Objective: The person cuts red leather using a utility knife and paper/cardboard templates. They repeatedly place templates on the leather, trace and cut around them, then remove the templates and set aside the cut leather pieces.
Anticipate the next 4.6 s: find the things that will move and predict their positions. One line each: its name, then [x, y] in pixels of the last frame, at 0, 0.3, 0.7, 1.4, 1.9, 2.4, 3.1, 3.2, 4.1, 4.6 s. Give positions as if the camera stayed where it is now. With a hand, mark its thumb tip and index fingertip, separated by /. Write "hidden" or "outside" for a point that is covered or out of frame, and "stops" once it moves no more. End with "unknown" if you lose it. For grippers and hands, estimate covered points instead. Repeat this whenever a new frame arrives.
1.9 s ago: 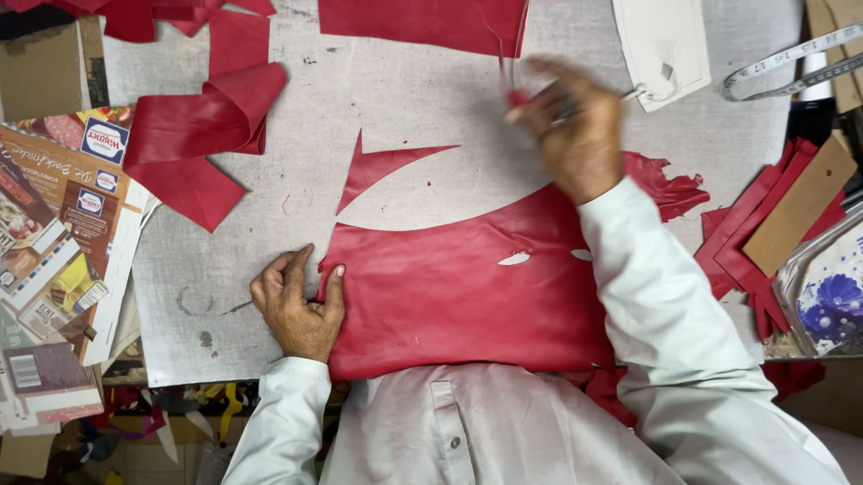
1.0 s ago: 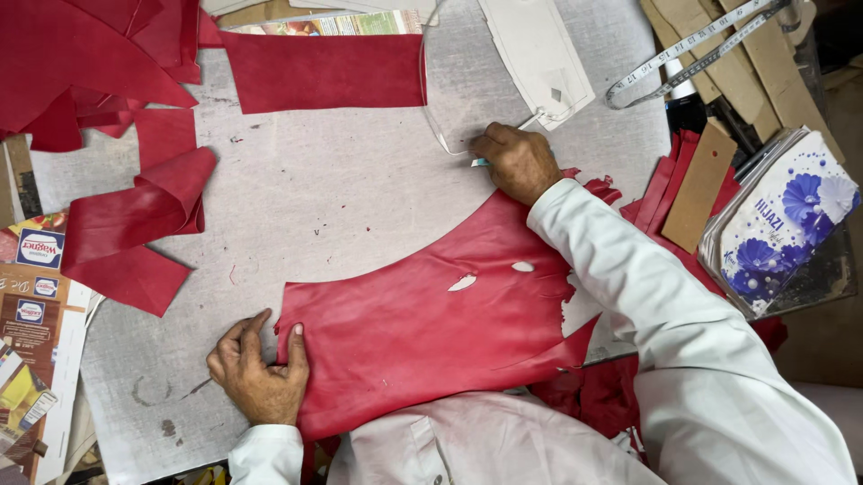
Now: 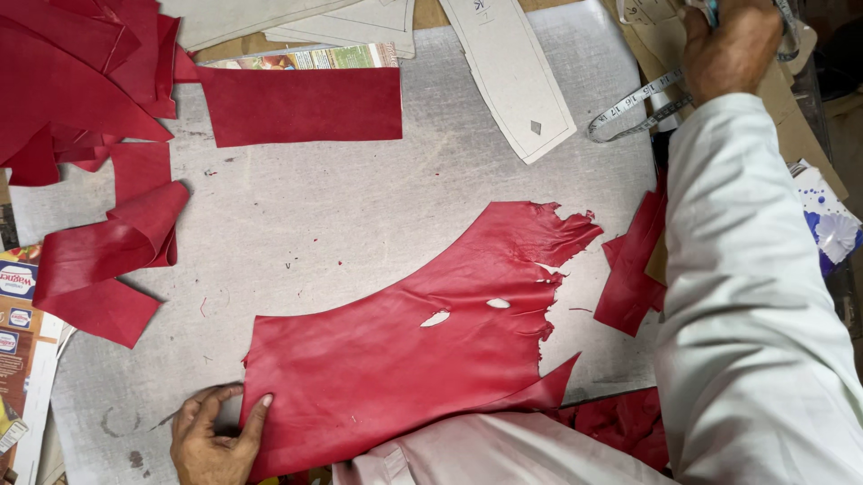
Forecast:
large red leather hide: [411, 350] [415, 347] [421, 320] [447, 267] [445, 305] [419, 245] [374, 250] [391, 255] [404, 281] [390, 309]
teal utility knife: [709, 12] [579, 234] [590, 217] [625, 159] stops
left hand: [265, 401]/[239, 390] [268, 413]/[255, 419] [250, 348]/[231, 356] [310, 281]/[266, 213] [417, 277]/[416, 243] unknown
right hand: outside [542, 256]/[566, 231] unknown

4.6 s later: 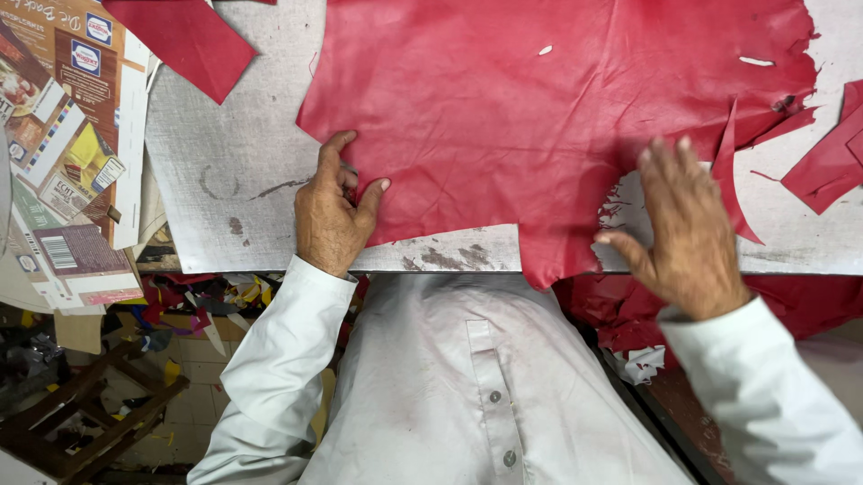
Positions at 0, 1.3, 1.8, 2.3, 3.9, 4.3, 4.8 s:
large red leather hide: [539, 115] [540, 44] [554, 85] [540, 95] stops
rectangular printed cardboard template: hidden outside outside hidden outside outside [561, 361]
left hand: [386, 187]/[351, 133] outside [484, 17]/outside unknown
right hand: [599, 234]/[646, 161] [567, 170]/[662, 68] [569, 174]/[662, 75] [568, 176]/[659, 82] outside [673, 113]/[705, 141] [700, 305]/[713, 324]

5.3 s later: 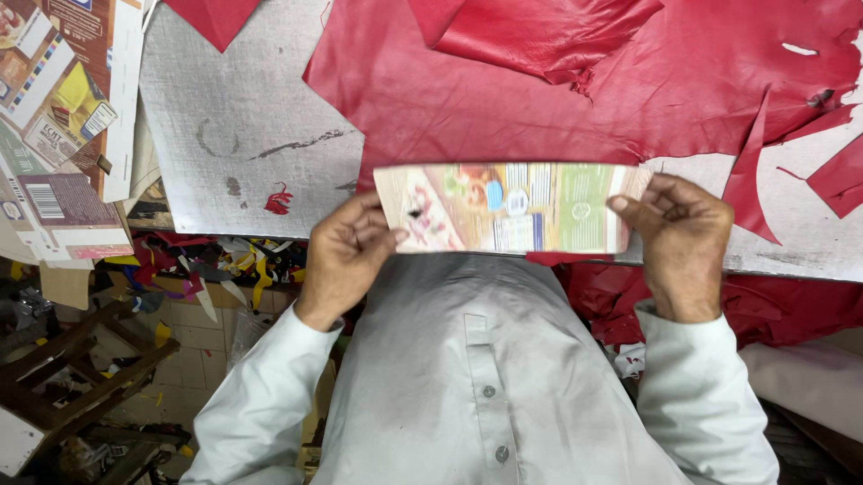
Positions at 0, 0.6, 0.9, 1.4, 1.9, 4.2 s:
rectangular printed cardboard template: [510, 209] [500, 157] [498, 155] [491, 157] [486, 158] [508, 155]
left hand: [404, 237]/[396, 188] [425, 219]/[402, 179] [424, 217]/[400, 180] [420, 216]/[405, 187] [502, 212]/[510, 183] [500, 207]/[504, 169]
right hand: [615, 197]/[628, 187] [561, 203]/[604, 145] [559, 202]/[593, 150] [559, 199]/[576, 159] [706, 123]/[708, 104] unknown

